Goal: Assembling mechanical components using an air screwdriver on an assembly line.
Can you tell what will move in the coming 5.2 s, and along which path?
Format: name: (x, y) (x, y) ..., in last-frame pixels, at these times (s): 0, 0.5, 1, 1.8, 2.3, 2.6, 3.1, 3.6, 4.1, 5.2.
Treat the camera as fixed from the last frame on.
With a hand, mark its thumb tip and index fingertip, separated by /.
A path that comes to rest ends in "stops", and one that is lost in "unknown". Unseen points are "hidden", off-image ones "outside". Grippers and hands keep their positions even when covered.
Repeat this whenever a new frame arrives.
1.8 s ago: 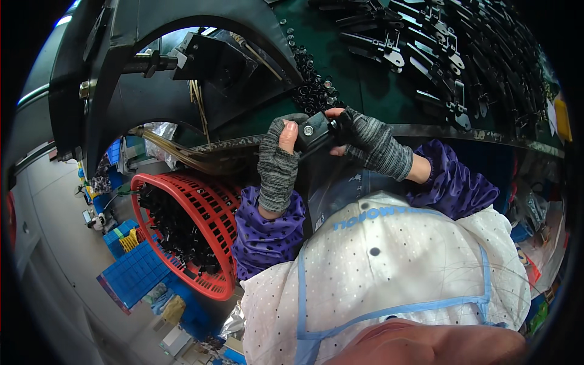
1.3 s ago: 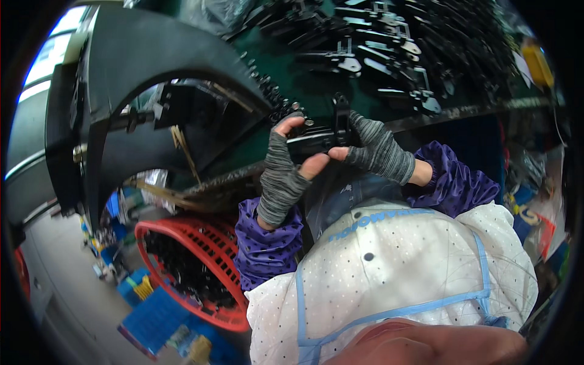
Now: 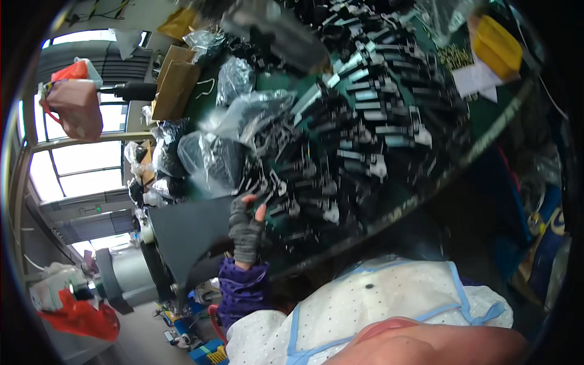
clear plastic bag: (255, 114) (255, 114) (255, 114) (255, 114) (255, 114) (255, 114) (255, 114) (255, 114) (263, 109) (214, 124)
heap of black metal parts: hidden (301, 2) (301, 2) (281, 11) (288, 9) outside stops
left hand: (261, 206)/(254, 197) (262, 202)/(253, 195) (303, 276)/(293, 272) (282, 72)/(258, 60) (288, 62)/(266, 53) (253, 80)/(236, 71) (230, 120)/(222, 108) (219, 135)/(211, 127) (239, 106)/(227, 104) (174, 142)/(179, 136)
right hand: (450, 250)/(455, 250) (464, 230)/(468, 229) (490, 174)/(485, 173) unknown

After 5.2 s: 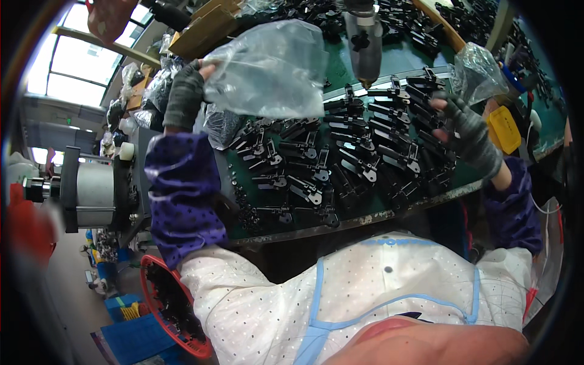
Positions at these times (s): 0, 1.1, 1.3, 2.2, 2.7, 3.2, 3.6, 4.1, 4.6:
clear plastic bag: (269, 71) (504, 216) (440, 168) (252, 66) (525, 236) hidden hidden hidden hidden
left hand: (212, 68)/(217, 66) (458, 179)/(465, 152) (442, 147)/(444, 125) (202, 49)/(208, 51) (402, 214)/(416, 190) (352, 150)/(357, 135) (269, 108)/(273, 104) (274, 100)/(272, 95) (325, 87)/(329, 81)
right hand: (436, 132)/(435, 98) (519, 248)/(530, 233) (467, 183)/(468, 145) (398, 142)/(395, 93) (519, 269)/(536, 252) (487, 318)/(495, 314) (517, 230)/(521, 219) (465, 122)/(464, 120) (463, 118)/(463, 109)

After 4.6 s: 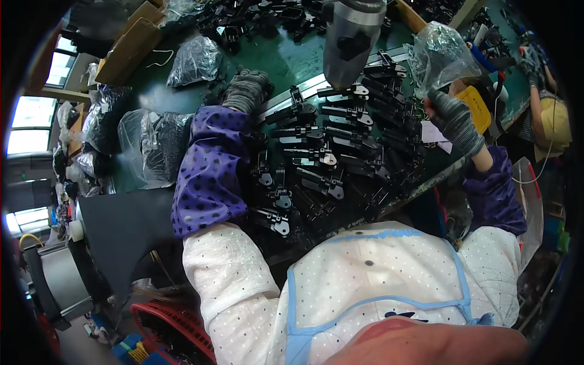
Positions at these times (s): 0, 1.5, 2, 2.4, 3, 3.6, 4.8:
silver air screwdriver: (350, 41) (374, 44) (301, 45) (298, 48) (295, 35) (299, 33) (299, 33)
left hand: (262, 93)/(266, 85) (298, 108)/(290, 104) (303, 107)/(294, 104) (302, 107)/(293, 105) (298, 101)/(289, 99) (226, 109)/(223, 102) (299, 130)/(296, 121)
right hand: (427, 106)/(426, 96) (365, 68)/(341, 29) (278, 56)/(277, 33) (275, 58)/(269, 39) (265, 42)/(260, 18) (427, 107)/(425, 104) (314, 118)/(312, 115)

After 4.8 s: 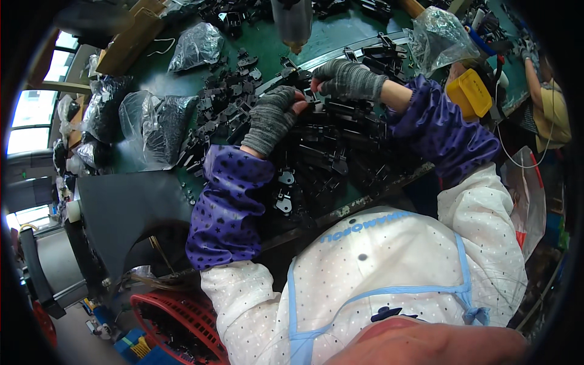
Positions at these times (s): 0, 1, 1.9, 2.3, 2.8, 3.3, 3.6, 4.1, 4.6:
silver air screwdriver: (292, 16) (377, 38) (319, 40) (304, 41) (288, 41) (322, 15) stops
left hand: (303, 106)/(300, 97) (311, 105)/(303, 100) (315, 105)/(305, 100) (314, 104)/(304, 101) (313, 104)/(305, 101) (311, 111)/(309, 99) (305, 143)/(306, 125) (251, 90)/(248, 86) (249, 83)/(251, 70)
right hand: (318, 94)/(316, 92) (360, 70)/(375, 34) (305, 47)/(298, 29) (287, 51)/(283, 37) (275, 54)/(268, 38) (373, 55)/(364, 29) (429, 92)/(426, 83) (426, 96)/(424, 88) (415, 86)/(418, 79)

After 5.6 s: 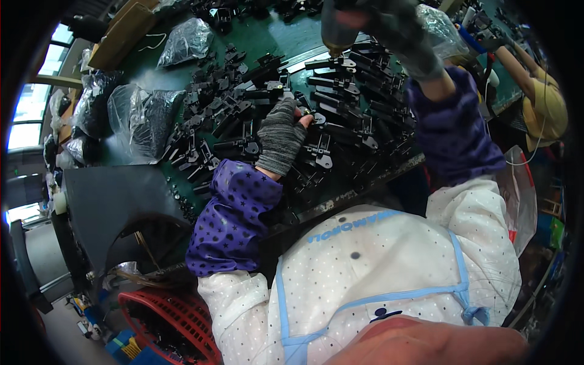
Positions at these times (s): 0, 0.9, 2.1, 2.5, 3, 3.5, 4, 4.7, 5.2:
silver air screwdriver: (340, 23) (325, 50) (347, 12) (347, 12) (347, 12) (347, 12) (347, 12) (347, 12) (296, 46)
left hand: (310, 117)/(299, 113) (318, 115)/(310, 110) (225, 85)/(227, 78) (242, 79)/(236, 75) (314, 148)/(316, 138) (314, 151)/(317, 140) (315, 154)/(317, 142) (323, 149)/(314, 141) (324, 148)/(317, 138)
right hand: (337, 7)/outside (311, 59)/(304, 37) (435, 80)/(432, 63) (413, 84)/(419, 82) (360, 124)/(357, 126) (335, 138)/(332, 139) (330, 145)/(328, 147) (326, 140)/(322, 139) (269, 46)/outside

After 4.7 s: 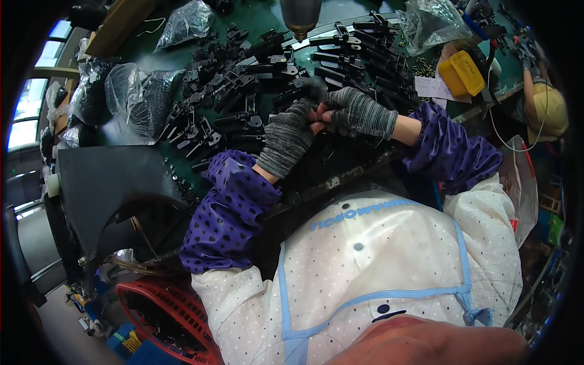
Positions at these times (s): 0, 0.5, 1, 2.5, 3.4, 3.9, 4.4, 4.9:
silver air screwdriver: (300, 14) (290, 20) (343, 57) (331, 17) (331, 17) (331, 17) (331, 17) hidden
left hand: (322, 127)/(311, 119) (322, 126)/(315, 116) (322, 127)/(314, 117) (305, 142)/(312, 128) (220, 58)/(214, 48) (294, 121)/(290, 107) (319, 163)/(316, 151) (322, 166)/(321, 151)
right hand: (324, 118)/(320, 117) (262, 17)/outside (327, 73)/(316, 46) (375, 61)/(346, 1) (420, 63)/(423, 57) (304, 115)/(300, 102) (351, 140)/(345, 137) (333, 154)/(327, 148)

